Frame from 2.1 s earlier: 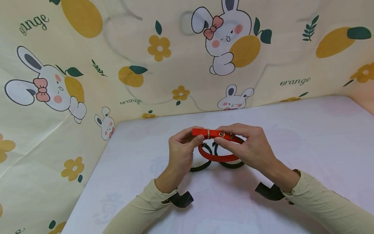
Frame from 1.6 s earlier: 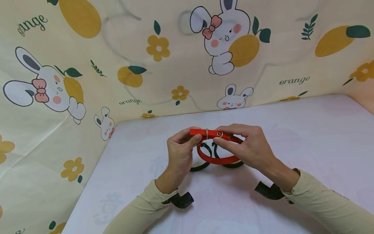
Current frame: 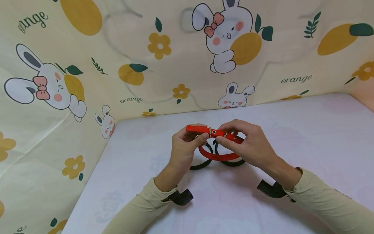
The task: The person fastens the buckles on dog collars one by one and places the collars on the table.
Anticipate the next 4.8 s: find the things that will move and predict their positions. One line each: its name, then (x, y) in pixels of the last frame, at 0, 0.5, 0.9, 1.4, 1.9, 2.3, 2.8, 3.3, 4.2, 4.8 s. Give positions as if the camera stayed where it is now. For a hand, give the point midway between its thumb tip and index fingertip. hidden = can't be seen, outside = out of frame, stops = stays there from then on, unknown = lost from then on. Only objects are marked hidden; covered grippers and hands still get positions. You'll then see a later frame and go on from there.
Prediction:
red dog collar: (221, 144) (221, 144) (218, 146) (218, 145) (214, 145) (216, 144) (217, 145) (216, 146) (213, 142) (215, 141)
left hand: (211, 128) (208, 128) (202, 124) (202, 124) (207, 127) (211, 130) (212, 129) (212, 130) (206, 127) (201, 125)

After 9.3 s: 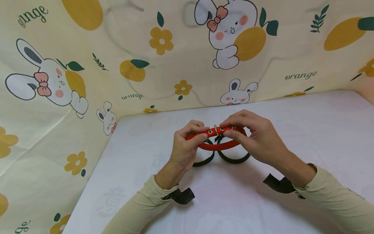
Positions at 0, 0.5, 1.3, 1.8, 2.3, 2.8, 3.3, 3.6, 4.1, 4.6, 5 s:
red dog collar: (218, 138) (220, 140) (218, 139) (215, 135) (216, 133) (215, 130) (215, 129) (213, 131) (210, 132) stops
left hand: (210, 130) (213, 130) (209, 130) (207, 127) (206, 124) (203, 119) (202, 120) (201, 119) (201, 119) (208, 124) (208, 124)
right hand: (226, 132) (227, 134) (224, 134) (228, 126) (230, 124) (231, 123) (232, 123) (232, 125) (229, 125) (210, 118) (214, 119)

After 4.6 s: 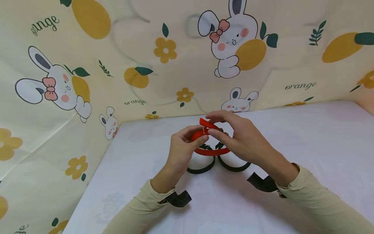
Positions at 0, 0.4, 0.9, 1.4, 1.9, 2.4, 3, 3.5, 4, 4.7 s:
left hand: (209, 131) (209, 131) (208, 131) (210, 132) (210, 133) (210, 132) (210, 131) (209, 130) (206, 128) (199, 124)
right hand: (211, 125) (215, 125) (215, 132) (217, 134) (216, 135) (213, 132) (217, 130) (217, 131) (217, 132) (227, 122)

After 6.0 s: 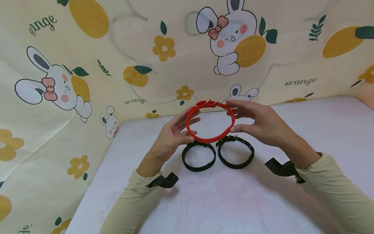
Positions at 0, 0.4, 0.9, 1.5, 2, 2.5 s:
red dog collar: (210, 122) (210, 122) (209, 123) (211, 123) (211, 127) (212, 130)
left hand: (199, 120) (198, 121) (198, 123) (202, 124) (203, 128) (205, 131)
right hand: (231, 117) (231, 118) (228, 121) (227, 122) (226, 125) (228, 128)

